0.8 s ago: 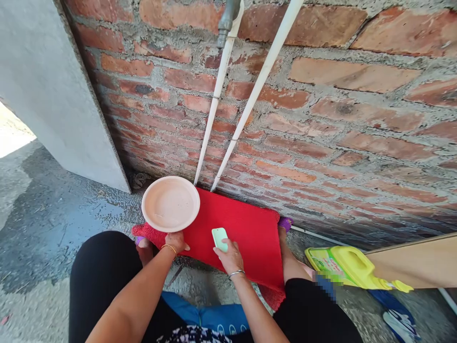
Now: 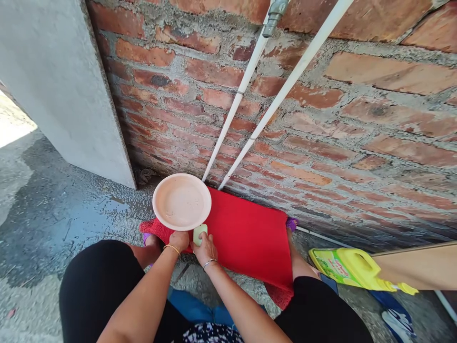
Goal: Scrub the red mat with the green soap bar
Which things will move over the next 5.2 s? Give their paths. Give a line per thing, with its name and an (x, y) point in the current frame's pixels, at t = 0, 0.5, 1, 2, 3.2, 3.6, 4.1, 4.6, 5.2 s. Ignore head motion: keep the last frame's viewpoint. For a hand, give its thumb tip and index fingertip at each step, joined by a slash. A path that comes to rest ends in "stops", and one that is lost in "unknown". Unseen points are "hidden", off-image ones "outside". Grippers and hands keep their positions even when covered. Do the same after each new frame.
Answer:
green soap bar: (200, 234) (216, 255) (208, 240) (196, 234) (211, 228) (286, 258) (293, 264) (285, 267) (301, 264)
left hand: (186, 238)/(185, 232) (184, 236)/(186, 235) (185, 237)/(186, 235) (185, 236)/(186, 232) (191, 236)/(192, 234) (206, 242)/(195, 237) (208, 253)/(197, 241) stops
right hand: (193, 243)/(198, 238) (212, 267)/(216, 260) (202, 248)/(208, 244) (190, 244)/(196, 241) (212, 234)/(217, 230) (281, 262)/(285, 260) (292, 275)/(291, 267) (289, 284)/(286, 273) (297, 274)/(298, 268)

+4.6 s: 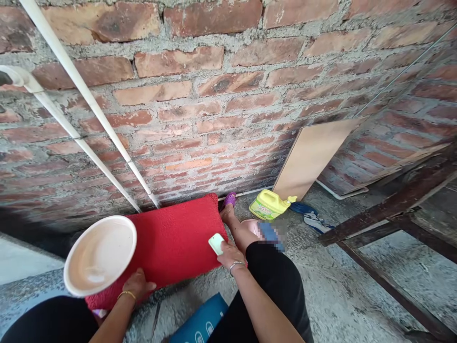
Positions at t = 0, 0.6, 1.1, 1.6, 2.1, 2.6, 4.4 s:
green soap bar: (217, 244) (225, 233) (215, 226) (212, 223) (197, 238) (188, 246) (192, 240)
right hand: (223, 257)/(220, 248) (224, 243)/(225, 237) (214, 235)/(217, 228) (212, 231)/(214, 224) (199, 249)/(200, 239) (189, 260)/(190, 247) (192, 251)/(193, 243)

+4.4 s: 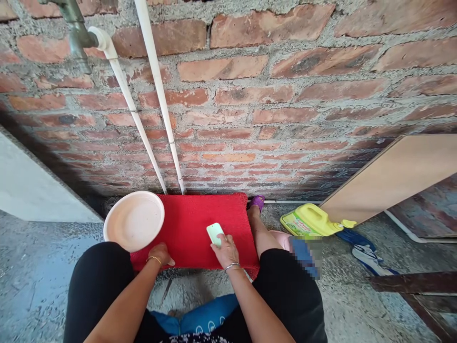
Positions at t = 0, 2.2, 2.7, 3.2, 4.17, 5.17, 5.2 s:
green soap bar: (216, 234) (240, 228) (206, 231) (193, 241) (233, 227) (191, 239) (189, 240)
right hand: (214, 245)/(216, 237) (232, 231)/(234, 230) (207, 243)/(208, 236) (196, 252)/(194, 245) (225, 232)/(229, 230) (196, 248)/(194, 241) (194, 250)/(192, 243)

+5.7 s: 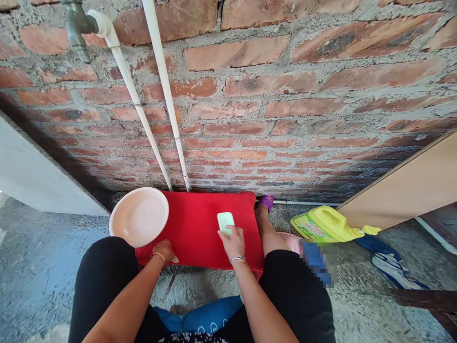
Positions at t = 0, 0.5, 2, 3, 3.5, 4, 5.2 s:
green soap bar: (226, 224) (238, 222) (209, 226) (234, 223) (210, 229) (203, 232) (241, 228)
right hand: (220, 232)/(224, 228) (228, 228)/(233, 226) (209, 238)/(210, 234) (228, 230)/(231, 227) (212, 241)/(212, 235) (204, 245)/(204, 237) (233, 235)/(236, 233)

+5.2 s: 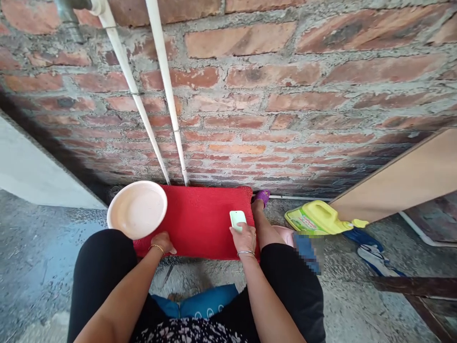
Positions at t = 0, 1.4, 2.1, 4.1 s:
green soap bar: (238, 221) (233, 225) (232, 224) (228, 221)

